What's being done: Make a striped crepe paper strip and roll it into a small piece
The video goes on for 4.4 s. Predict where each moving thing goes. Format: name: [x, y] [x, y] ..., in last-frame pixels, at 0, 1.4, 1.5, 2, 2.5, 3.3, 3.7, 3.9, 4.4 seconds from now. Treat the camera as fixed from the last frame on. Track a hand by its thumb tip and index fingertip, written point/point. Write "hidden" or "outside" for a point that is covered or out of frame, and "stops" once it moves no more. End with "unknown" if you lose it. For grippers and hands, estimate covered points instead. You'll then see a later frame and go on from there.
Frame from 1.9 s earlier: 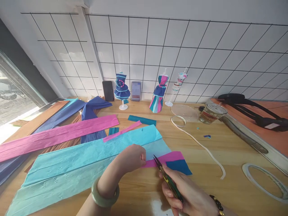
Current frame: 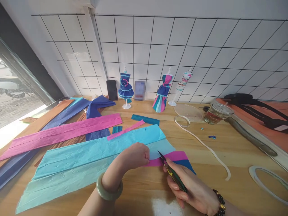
black and yellow thread snips: [171, 172] [169, 176] [168, 175] [166, 172] [167, 173] [164, 169] [164, 169] [164, 169] [179, 175]
large light blue crepe paper sheet: [99, 160] [105, 154] [104, 154] [103, 155] [103, 155] [103, 155] [103, 155] [103, 152] [104, 153]
right hand: [165, 160]/[163, 171] [166, 162]/[161, 173] [165, 161]/[160, 172] [164, 158]/[159, 170] [161, 157]/[159, 169] [160, 153]/[158, 166] [159, 153]/[158, 165] [159, 153]/[158, 165] [173, 161]/[169, 174]

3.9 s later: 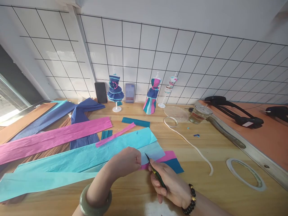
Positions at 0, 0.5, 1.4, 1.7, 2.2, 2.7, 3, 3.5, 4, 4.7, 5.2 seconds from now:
black and yellow thread snips: [155, 172] [169, 176] [164, 153] [162, 155] [169, 142] [171, 142] [169, 143] [165, 144] stops
large light blue crepe paper sheet: [90, 161] [90, 162] [95, 158] [97, 158] [99, 158] [102, 156] [102, 155] [104, 155] stops
left hand: [136, 166]/[136, 169] [136, 166]/[137, 169] [141, 157]/[147, 153] [142, 157]/[149, 152] [145, 158]/[152, 158] [146, 157]/[152, 159] [146, 158]/[150, 163] [143, 162]/[148, 168] stops
right hand: [150, 156]/[149, 168] [163, 163]/[159, 176] [167, 156]/[165, 155] [171, 155]/[165, 155] [169, 146]/[166, 143] [172, 145]/[169, 140] [170, 146]/[166, 141] [168, 146]/[164, 142] stops

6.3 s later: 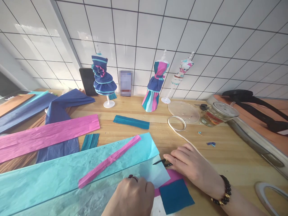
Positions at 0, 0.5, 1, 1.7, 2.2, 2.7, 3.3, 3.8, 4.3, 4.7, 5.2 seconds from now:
black and yellow thread snips: [165, 162] [165, 162] [163, 163] [178, 154] [179, 157] [183, 161] [184, 161] [178, 160] outside outside [178, 187]
large light blue crepe paper sheet: [76, 183] [75, 183] [73, 188] [69, 196] [68, 197] [85, 185] [103, 174] [115, 164] [113, 168] [113, 166] [109, 162]
narrow pink crepe paper strip: [111, 160] [111, 160] [111, 160] [111, 160] [119, 154] [132, 161] [131, 155] stops
right hand: [170, 163]/[165, 158] [170, 164]/[165, 158] [168, 165]/[162, 158] [180, 160]/[176, 150] [180, 158]/[174, 153] [179, 164]/[174, 143] [177, 162]/[179, 166] [173, 164]/[170, 155] outside outside [178, 203]/[178, 195]

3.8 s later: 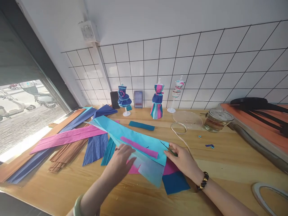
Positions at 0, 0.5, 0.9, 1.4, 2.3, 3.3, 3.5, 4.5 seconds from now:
black and yellow thread snips: [170, 149] [159, 191] [159, 195] [164, 159] [169, 173] [163, 169] stops
large light blue crepe paper sheet: [128, 146] [127, 147] [127, 147] [125, 145] [124, 141] stops
left hand: [133, 155]/[136, 151] [134, 173]/[139, 170] [135, 175]/[141, 169] [142, 170]/[146, 176] stops
right hand: [165, 150]/[166, 147] [161, 187]/[160, 183] [163, 188]/[163, 187] [162, 166]/[164, 165] [175, 182]/[170, 169] [170, 177]/[165, 166] stops

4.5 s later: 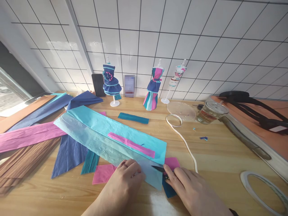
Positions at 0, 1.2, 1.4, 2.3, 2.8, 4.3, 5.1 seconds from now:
black and yellow thread snips: [162, 170] [157, 167] [157, 167] [155, 166] [155, 165] [153, 165] [149, 165]
right hand: [173, 182]/[164, 167] [176, 178]/[159, 164] [176, 178]/[160, 165] [174, 176]/[157, 164] [172, 177]/[157, 163] [171, 175]/[155, 162] [163, 172]/[151, 162]

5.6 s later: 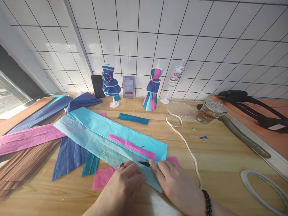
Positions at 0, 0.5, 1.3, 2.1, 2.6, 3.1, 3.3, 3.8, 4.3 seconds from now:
black and yellow thread snips: [148, 164] [149, 165] [153, 167] [149, 169] [148, 170] [147, 171] [147, 172] [159, 167] [194, 142]
small light blue crepe paper piece: hidden hidden [150, 174] [133, 163] [134, 167] [134, 167] [134, 167] [134, 164] [132, 161]
left hand: [142, 176]/[146, 185] [140, 177]/[145, 186] [139, 175]/[146, 180] [133, 163]/[133, 165] [133, 163]/[133, 166] [133, 163]/[133, 167] [134, 163]/[133, 167] [133, 163]/[133, 167] [132, 160]/[133, 162]
right hand: [165, 173]/[150, 161] [164, 173]/[150, 162] [167, 172]/[155, 161] [153, 174]/[150, 164] [152, 174]/[149, 167] [151, 173]/[148, 168] [151, 173]/[147, 169] [167, 171]/[162, 162] [199, 146]/[198, 141]

